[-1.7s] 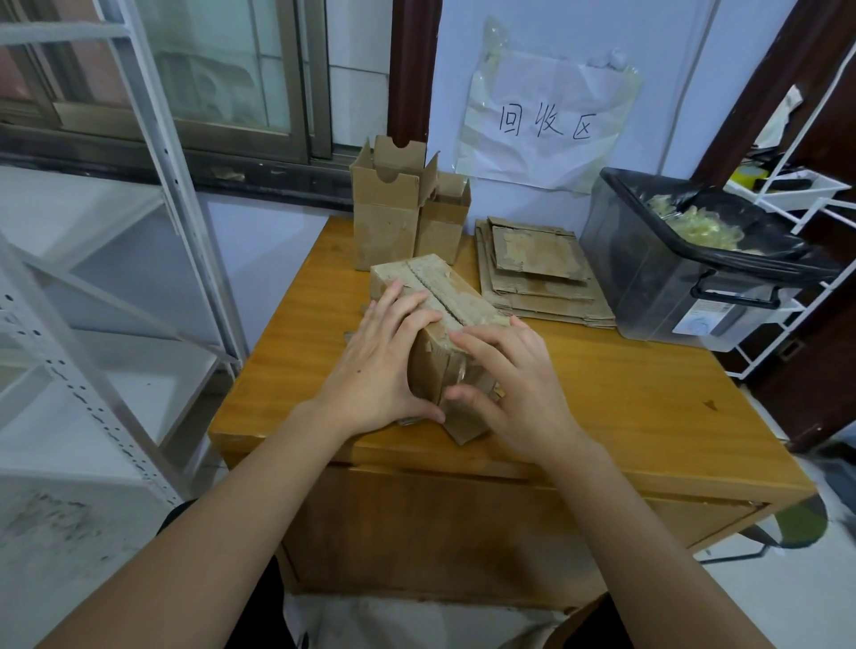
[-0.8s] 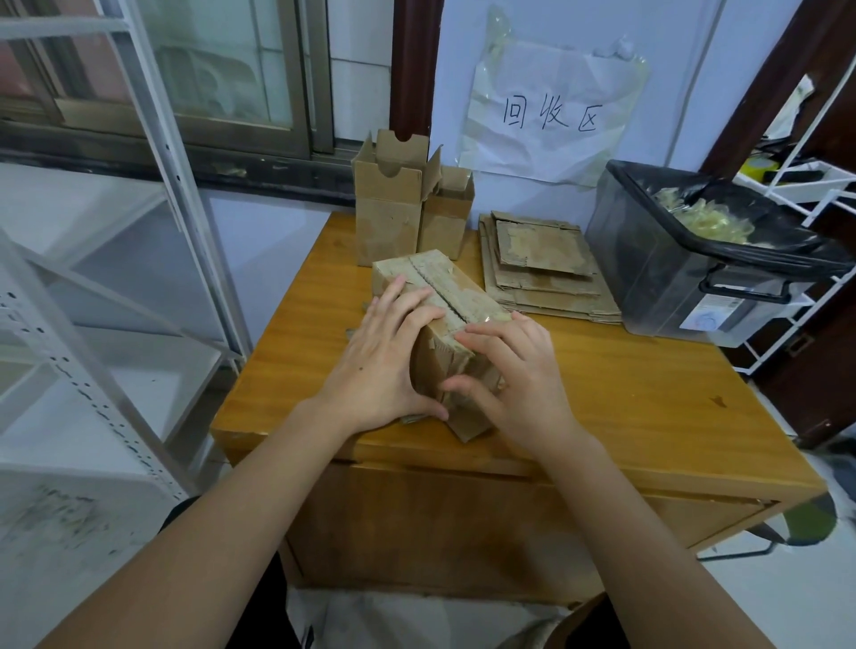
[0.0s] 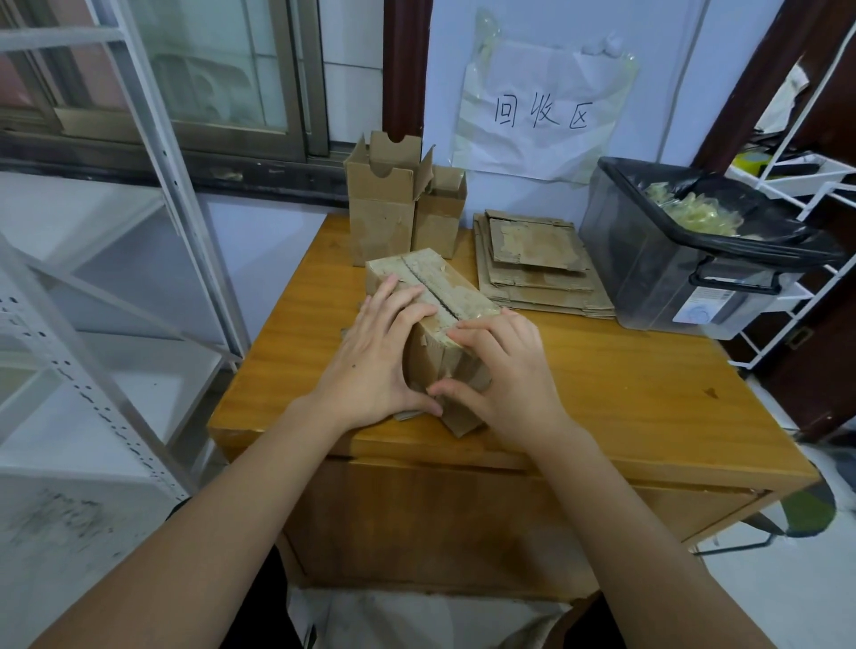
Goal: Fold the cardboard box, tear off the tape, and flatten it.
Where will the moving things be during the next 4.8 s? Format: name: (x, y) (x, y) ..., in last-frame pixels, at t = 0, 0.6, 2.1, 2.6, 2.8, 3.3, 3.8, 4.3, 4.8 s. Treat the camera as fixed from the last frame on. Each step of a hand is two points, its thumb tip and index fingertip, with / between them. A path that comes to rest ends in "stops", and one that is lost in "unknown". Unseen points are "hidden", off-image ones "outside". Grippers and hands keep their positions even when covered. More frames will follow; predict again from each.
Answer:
brown cardboard box with worn flaps: (435, 335) (434, 335) (435, 335) (437, 334) (438, 334) (444, 333) (440, 327) (433, 330) (433, 354)
crumpled yellowish clear tape: hidden hidden (466, 332) (482, 323) (471, 336) (477, 321) (423, 325) (399, 321) (374, 309)
left hand: (450, 406)/(431, 301) (448, 410)/(432, 301) (447, 410)/(430, 301) (461, 388)/(433, 302) (465, 384)/(432, 302) (446, 382)/(432, 298) (469, 370)/(402, 291) (452, 379)/(397, 289) (416, 390)/(393, 295)
right hand: (434, 380)/(455, 335) (469, 333)/(458, 332) (465, 345)/(465, 314) (497, 313)/(484, 302) (469, 373)/(473, 297) (486, 336)/(483, 324) (451, 352)/(444, 316) (424, 333)/(418, 332) (405, 343)/(391, 323)

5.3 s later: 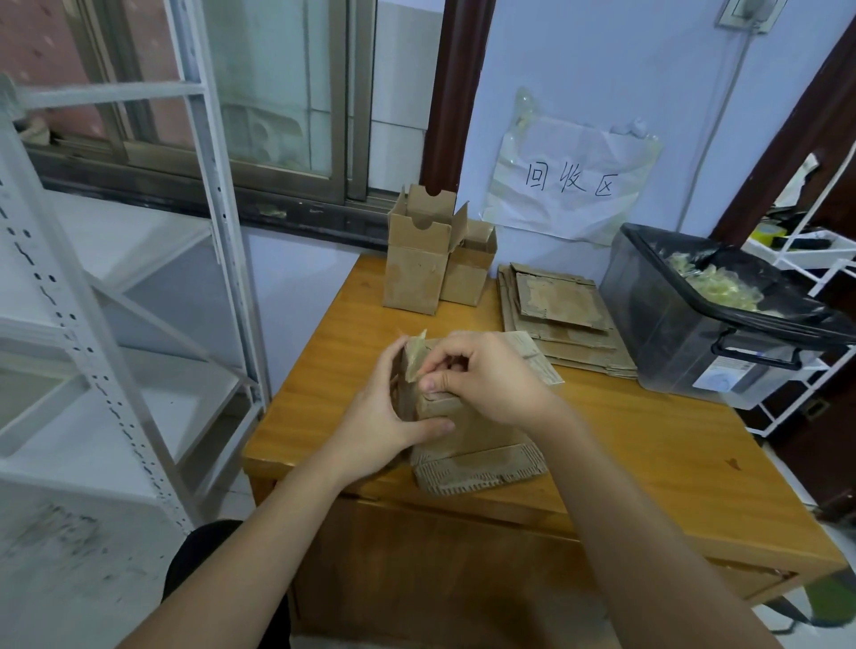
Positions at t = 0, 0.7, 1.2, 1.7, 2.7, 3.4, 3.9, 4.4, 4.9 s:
brown cardboard box with worn flaps: (468, 412) (467, 412) (468, 410) (463, 412) (469, 411) (459, 395) (453, 395) (445, 389) (446, 390)
crumpled yellowish clear tape: (417, 353) (440, 359) (444, 364) (438, 356) (493, 356) (498, 349) (524, 343) (511, 338) (508, 339)
left hand: (458, 424)/(410, 332) (443, 386)/(410, 329) (446, 383)/(428, 339) (449, 386)/(431, 341) (502, 412)/(460, 324) (466, 401)/(458, 319) (521, 412)/(487, 326) (504, 413)/(485, 311) (507, 411)/(485, 311)
right hand: (417, 385)/(420, 377) (448, 365)/(440, 354) (453, 375)/(451, 315) (462, 361)/(447, 350) (467, 364)/(486, 364) (512, 352)/(510, 330) (515, 360)/(530, 347) (491, 381)/(520, 340) (516, 358)/(519, 377)

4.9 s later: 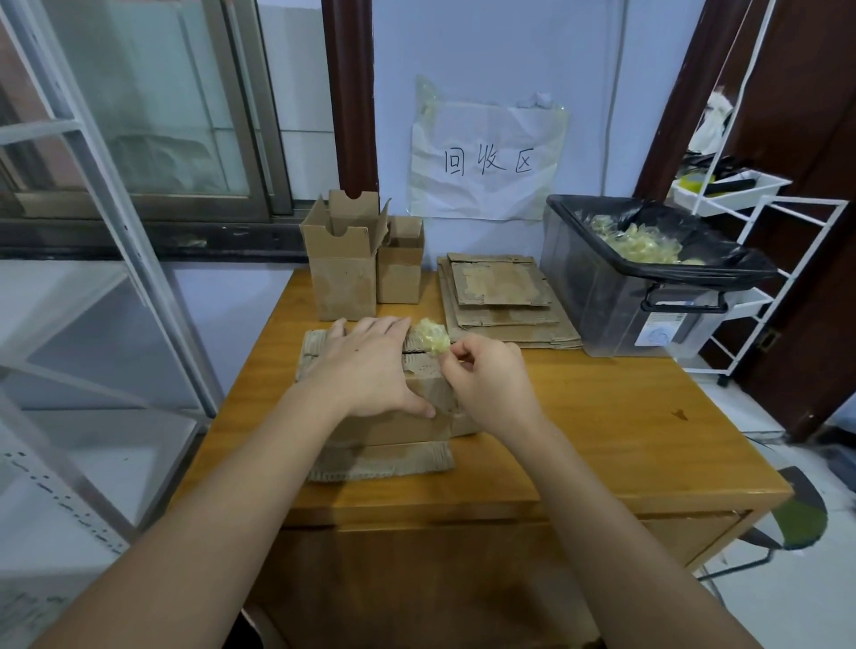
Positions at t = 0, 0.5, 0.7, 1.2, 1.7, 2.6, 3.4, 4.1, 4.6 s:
brown cardboard box with worn flaps: (380, 399) (378, 395) (377, 395) (377, 396) (381, 403) (374, 399) (359, 393) stops
crumpled yellowish clear tape: (432, 336) (425, 335) (425, 334) (424, 336) (434, 353) (420, 371) (417, 379) (410, 401) (429, 385)
left hand: (443, 409)/(410, 310) (436, 411)/(411, 312) (436, 411)/(412, 313) (438, 413)/(412, 313) (430, 428)/(418, 332) (409, 436)/(402, 350) (384, 431)/(384, 345) (402, 429)/(390, 350) (405, 433)/(405, 344)
right hand: (444, 354)/(449, 372) (421, 396)/(440, 353) (447, 387)/(444, 344) (453, 388)/(455, 396) (457, 405)/(463, 414) (443, 395)/(454, 404) (440, 395)/(436, 390) (424, 409)/(395, 379) (434, 394)/(442, 393)

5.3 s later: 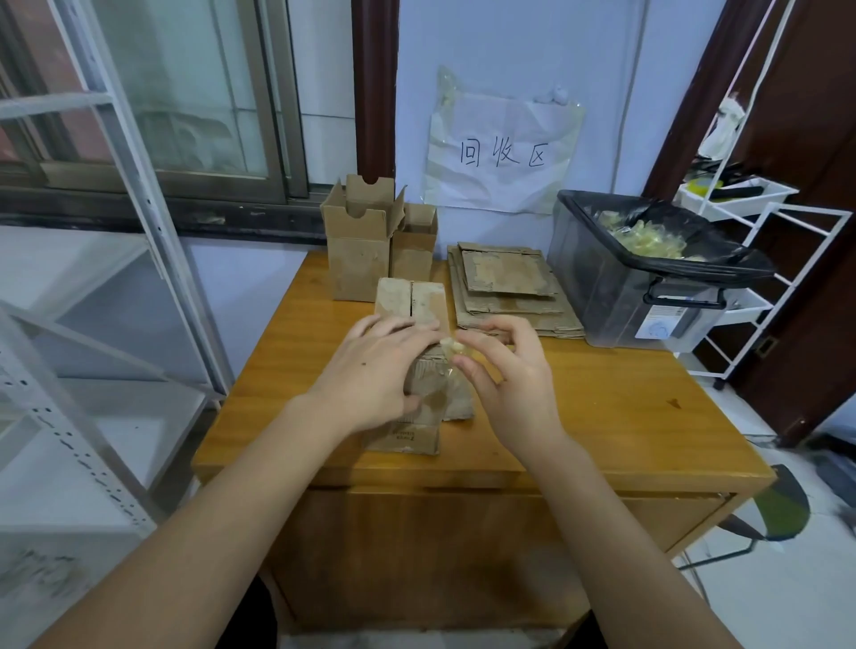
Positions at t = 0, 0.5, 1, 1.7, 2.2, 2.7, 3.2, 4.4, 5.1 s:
brown cardboard box with worn flaps: (411, 364) (419, 361) (414, 358) (419, 363) (471, 387) (481, 373) (483, 367) (486, 367) (458, 396)
crumpled yellowish clear tape: (451, 349) (456, 354) (462, 372) (462, 382) (540, 327) (608, 291) (692, 232) (647, 236) hidden
left hand: (429, 395)/(447, 322) (451, 397)/(448, 314) (446, 393)/(440, 321) (447, 399)/(449, 326) (468, 418)/(494, 355) (503, 383)/(496, 348) (492, 385)/(488, 352) (498, 398)/(497, 337) (463, 410)/(465, 346)
right hand: (458, 356)/(461, 332) (459, 384)/(462, 333) (464, 384)/(472, 362) (473, 391)/(469, 369) (552, 340)/(547, 318) (600, 308)/(613, 284) (690, 233)/(701, 224) (638, 257)/(651, 260) (448, 428)/(483, 321)

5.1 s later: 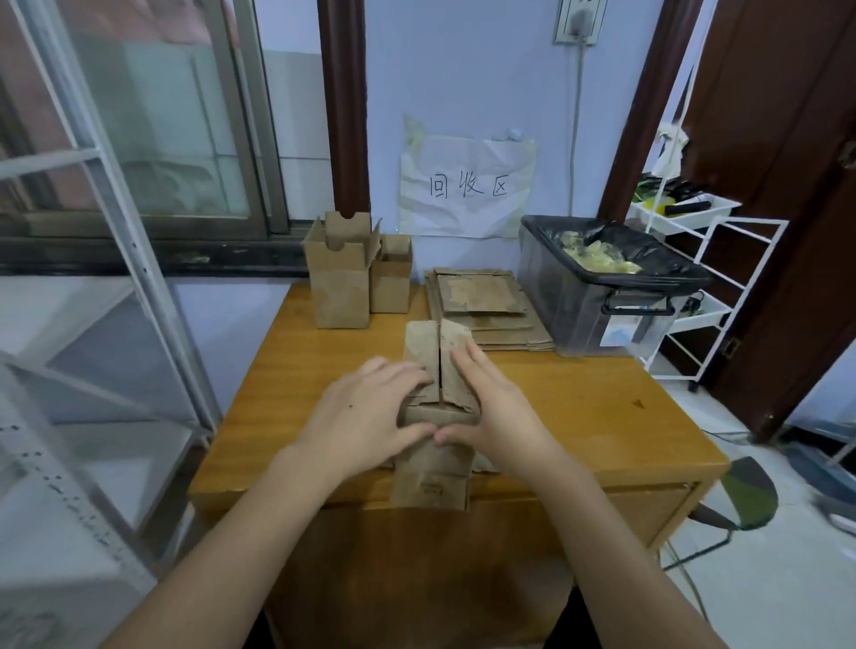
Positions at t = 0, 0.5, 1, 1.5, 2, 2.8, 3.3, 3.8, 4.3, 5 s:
brown cardboard box with worn flaps: (436, 408) (426, 407) (431, 409) (435, 402) (435, 404) (408, 408) (408, 401) stops
left hand: (441, 420)/(440, 362) (409, 417)/(391, 377) (435, 420)/(396, 349) (437, 416)/(392, 348) (435, 412)/(384, 352) (410, 443)/(403, 365) (415, 429)/(414, 390) (383, 394)/(389, 350) (345, 415)/(336, 354) (409, 386)/(366, 319)
right hand: (429, 437)/(455, 338) (436, 434)/(466, 344) (439, 425)/(437, 349) (469, 416)/(477, 375) (469, 413)/(479, 369) (422, 435)/(455, 356) (455, 422)/(444, 350) (456, 423)/(443, 350) (455, 425)/(443, 351) (418, 415)/(417, 349)

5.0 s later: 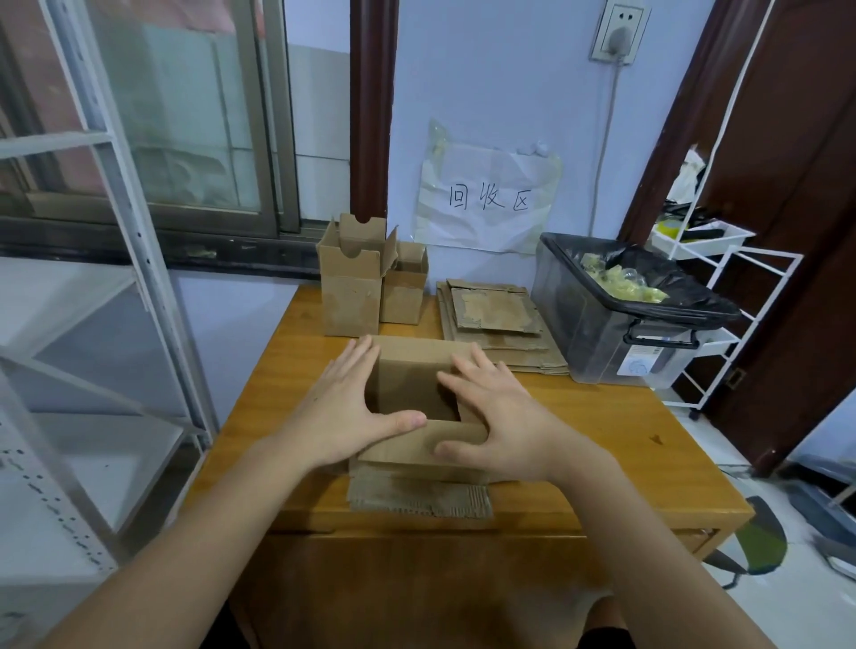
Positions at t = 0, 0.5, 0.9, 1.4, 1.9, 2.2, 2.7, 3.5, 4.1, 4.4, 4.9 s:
brown cardboard box with worn flaps: (420, 426) (424, 420) (427, 421) (423, 419) (424, 393) (421, 387) (409, 408) (447, 436) (440, 444) (418, 442) (400, 435)
left hand: (426, 413)/(381, 333) (428, 409)/(380, 334) (428, 408)/(380, 333) (351, 438)/(320, 372) (380, 434)/(333, 364) (372, 381)/(346, 334) (346, 358)/(355, 334) (444, 424)/(417, 376) (456, 461)/(411, 397) (391, 427)/(372, 393) (393, 421)/(374, 384)
right hand: (434, 445)/(434, 371) (449, 409)/(457, 385) (482, 475)/(494, 380) (478, 471)/(519, 392) (462, 461)/(523, 374) (475, 431)/(493, 354) (467, 394)/(465, 354) (465, 416)/(483, 377) (466, 437)/(485, 403) (451, 442)/(473, 437) (412, 400)/(430, 380)

